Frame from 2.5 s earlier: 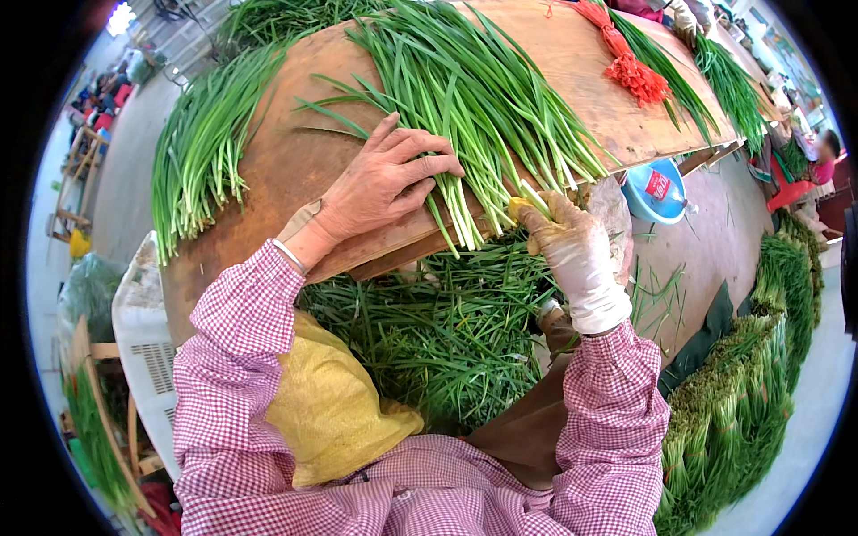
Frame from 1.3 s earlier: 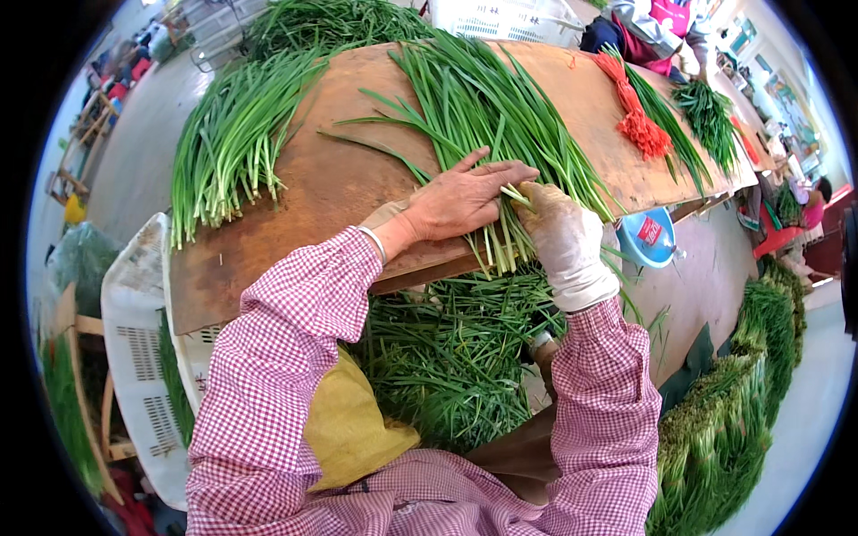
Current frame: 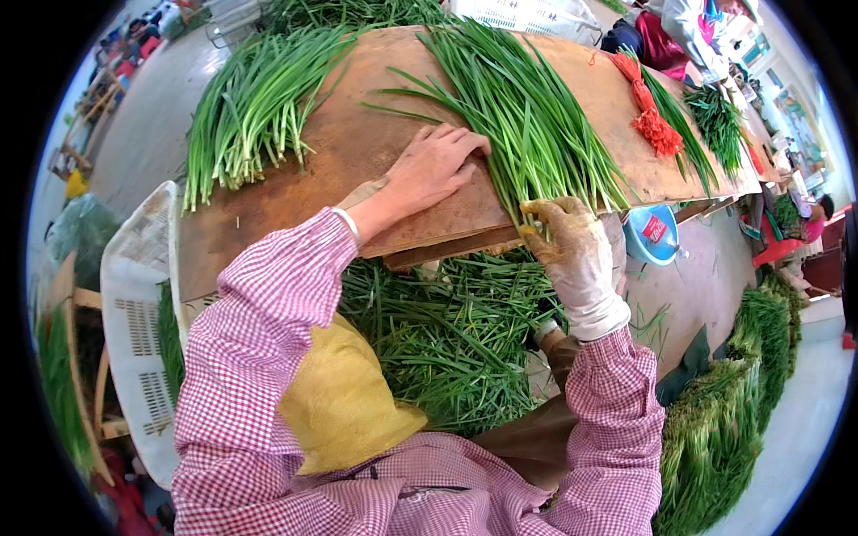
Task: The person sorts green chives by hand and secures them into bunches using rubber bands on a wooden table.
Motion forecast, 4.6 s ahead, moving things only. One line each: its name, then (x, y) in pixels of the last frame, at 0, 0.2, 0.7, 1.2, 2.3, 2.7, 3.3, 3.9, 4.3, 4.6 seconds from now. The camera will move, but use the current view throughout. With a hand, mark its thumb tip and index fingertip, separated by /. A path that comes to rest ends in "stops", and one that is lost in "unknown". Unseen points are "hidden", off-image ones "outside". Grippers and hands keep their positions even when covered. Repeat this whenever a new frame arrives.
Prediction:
left hand: (468, 166)/(479, 146) (475, 151)/(488, 135) (476, 192)/(491, 169) (501, 235)/(518, 214) (524, 180)/(574, 171) (488, 193)/(514, 195) (554, 174)/(571, 163) (533, 183)/(542, 175) stops
right hand: (530, 232)/(533, 208) (550, 226)/(550, 204) (556, 268)/(558, 253) (548, 223)/(544, 209) (580, 280)/(575, 263) (571, 293)/(570, 277) (583, 272)/(586, 252) (568, 198)/(573, 187) stops

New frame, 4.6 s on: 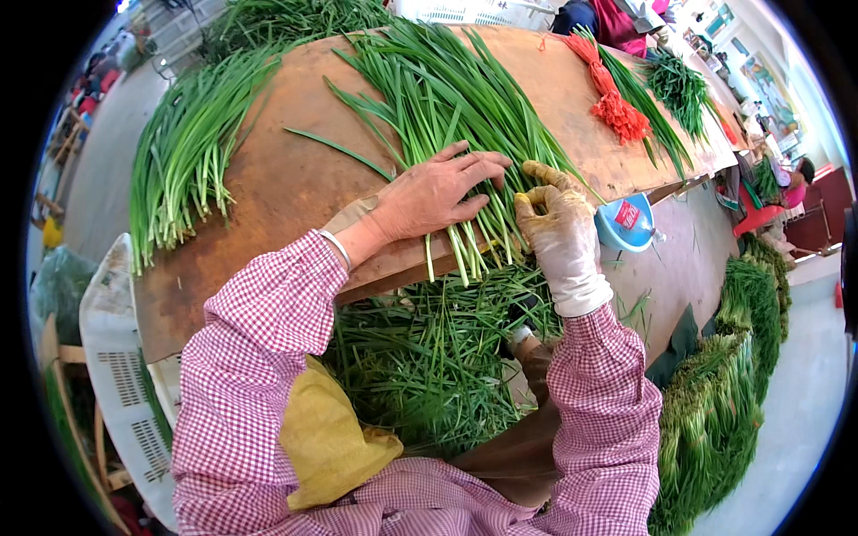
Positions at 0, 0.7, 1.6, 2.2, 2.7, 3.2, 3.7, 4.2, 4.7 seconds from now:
bunch of green chives: (449, 121) (444, 123) (464, 125) (460, 128) (458, 124) (452, 127) (472, 123) (464, 131) (450, 123)
left hand: (483, 198)/(493, 182) (485, 200)/(505, 183) (494, 199)/(514, 184) (499, 200)/(506, 184) (493, 197)/(507, 181) (498, 201)/(517, 177) (522, 176)/(556, 161) (496, 163)/(504, 148) (503, 160)/(517, 144)
right hand: (520, 208)/(526, 203) (521, 203)/(526, 201) (549, 245)/(547, 217) (536, 229)/(540, 224) (542, 245)/(533, 218) (541, 218)/(549, 213) (461, 363)/(464, 347) (577, 198)/(578, 185) (525, 169)/(539, 167)

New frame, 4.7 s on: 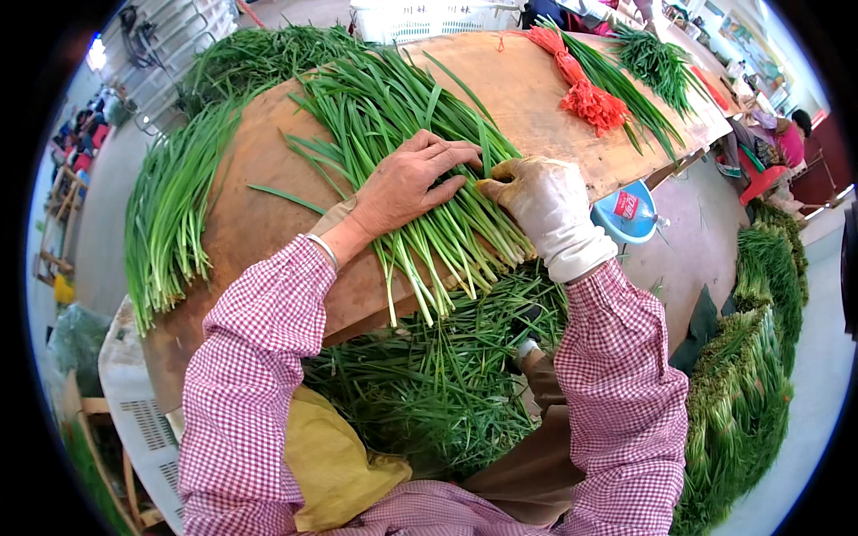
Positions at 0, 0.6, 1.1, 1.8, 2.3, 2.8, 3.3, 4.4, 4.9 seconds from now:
bunch of green chives: (399, 154) (408, 165) (404, 162) (399, 154) (410, 161) (415, 160) (420, 158) (428, 172) (411, 177)
single chive leaf: hidden (617, 385) (598, 206) (499, 96) (606, 175) hidden hidden hidden hidden
left hand: (461, 182)/(473, 162) (463, 179)/(466, 168) (454, 179)/(469, 161) (467, 176)/(482, 156) (502, 180)/(517, 157) (494, 178)/(509, 152) (489, 187)/(508, 169) (479, 172)/(482, 121) (398, 229)/(386, 179)
right hand: (485, 187)/(503, 181) (566, 256)/(549, 240) (560, 235)/(557, 223) (518, 156)/(522, 161) (573, 212)/(561, 201) (515, 398)/(514, 364) (532, 190)/(542, 187) (530, 191)/(534, 167) (500, 227)/(500, 192)

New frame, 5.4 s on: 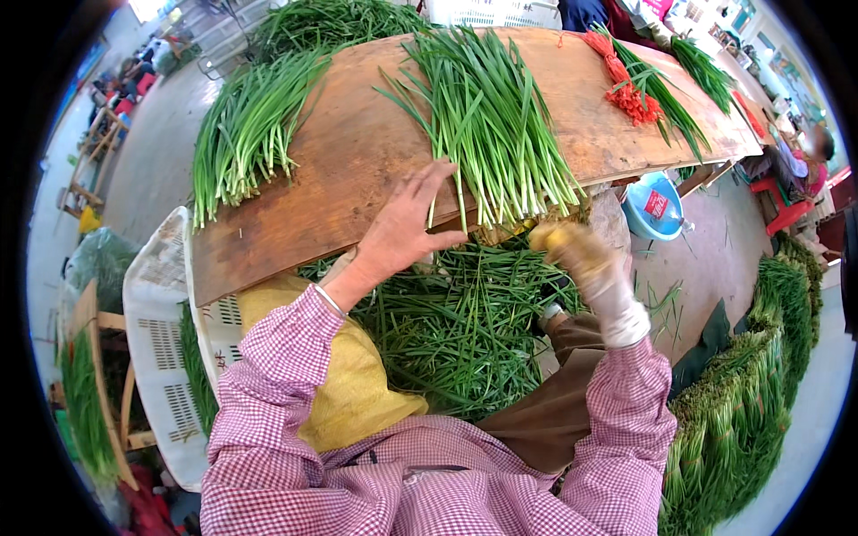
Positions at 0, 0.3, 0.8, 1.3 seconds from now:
bunch of green chives: (489, 127) (492, 120) (489, 115) (429, 111)
left hand: (458, 233)/(451, 163) (476, 237)/(479, 176) (476, 155)/(466, 127) (232, 220)/(207, 192)
right hand: (555, 249)/(544, 232) (489, 242)/(489, 237) (499, 281)/(498, 285) (349, 198)/(351, 182)

